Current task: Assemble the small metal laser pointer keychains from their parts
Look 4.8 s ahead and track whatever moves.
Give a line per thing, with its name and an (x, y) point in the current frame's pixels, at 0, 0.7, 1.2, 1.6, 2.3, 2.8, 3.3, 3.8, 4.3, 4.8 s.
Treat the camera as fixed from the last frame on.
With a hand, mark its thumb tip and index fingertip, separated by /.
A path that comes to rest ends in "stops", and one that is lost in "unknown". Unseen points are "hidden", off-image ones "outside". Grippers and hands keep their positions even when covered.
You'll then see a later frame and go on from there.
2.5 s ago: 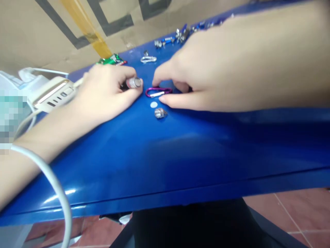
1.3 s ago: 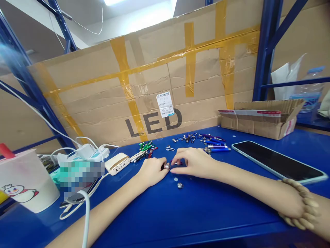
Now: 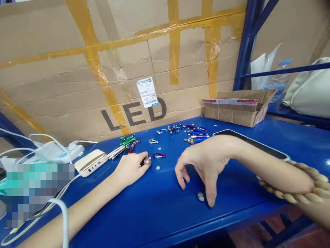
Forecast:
silver end cap: (201, 197) (168, 155) hidden hidden (162, 158) hidden hidden hidden hidden hidden
right hand: (214, 205)/(185, 190) (165, 161)/(164, 163) (164, 155)/(158, 156) (164, 153)/(157, 155) (164, 155)/(157, 156) (166, 161)/(160, 166) (163, 163)/(158, 164) stops

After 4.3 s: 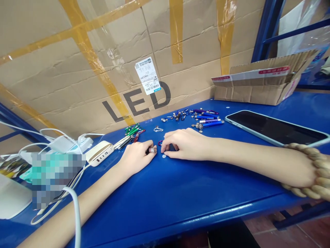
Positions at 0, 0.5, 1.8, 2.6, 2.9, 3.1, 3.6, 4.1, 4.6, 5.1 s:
right hand: (168, 152)/(164, 154) (168, 153)/(163, 153) (169, 153)/(162, 151) (170, 154)/(162, 151) (171, 154)/(163, 150) (172, 154)/(163, 150) (174, 160)/(168, 158) (169, 159)/(168, 154) stops

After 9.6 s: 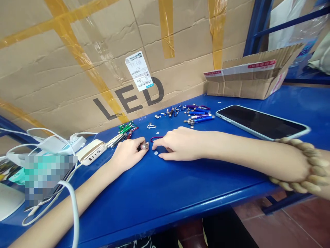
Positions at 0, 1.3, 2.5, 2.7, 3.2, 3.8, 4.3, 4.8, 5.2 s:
right hand: (161, 154)/(154, 150) (158, 148)/(155, 148) (157, 144)/(154, 141) (158, 142)/(157, 141) (157, 139)/(156, 139) (156, 139)/(150, 140) (156, 141)/(152, 142) (153, 142)/(152, 142) (155, 146)/(153, 146)

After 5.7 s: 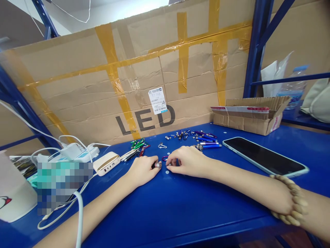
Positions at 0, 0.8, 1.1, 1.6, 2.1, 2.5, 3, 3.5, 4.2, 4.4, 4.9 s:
right hand: (171, 168)/(168, 167) (172, 170)/(168, 170) (173, 170)/(169, 172) (173, 171)/(174, 174) (174, 172)/(174, 173) (173, 175)/(173, 172) unknown

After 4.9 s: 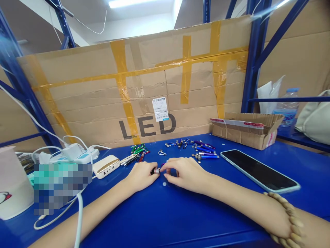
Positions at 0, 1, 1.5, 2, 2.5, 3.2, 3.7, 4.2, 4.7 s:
right hand: (167, 174)/(160, 173) (168, 176)/(161, 174) (169, 179)/(162, 176) (169, 179)/(162, 176) (169, 180)/(165, 176) (172, 187)/(164, 175) (173, 189)/(165, 178) (175, 197)/(168, 186) (171, 190)/(163, 181)

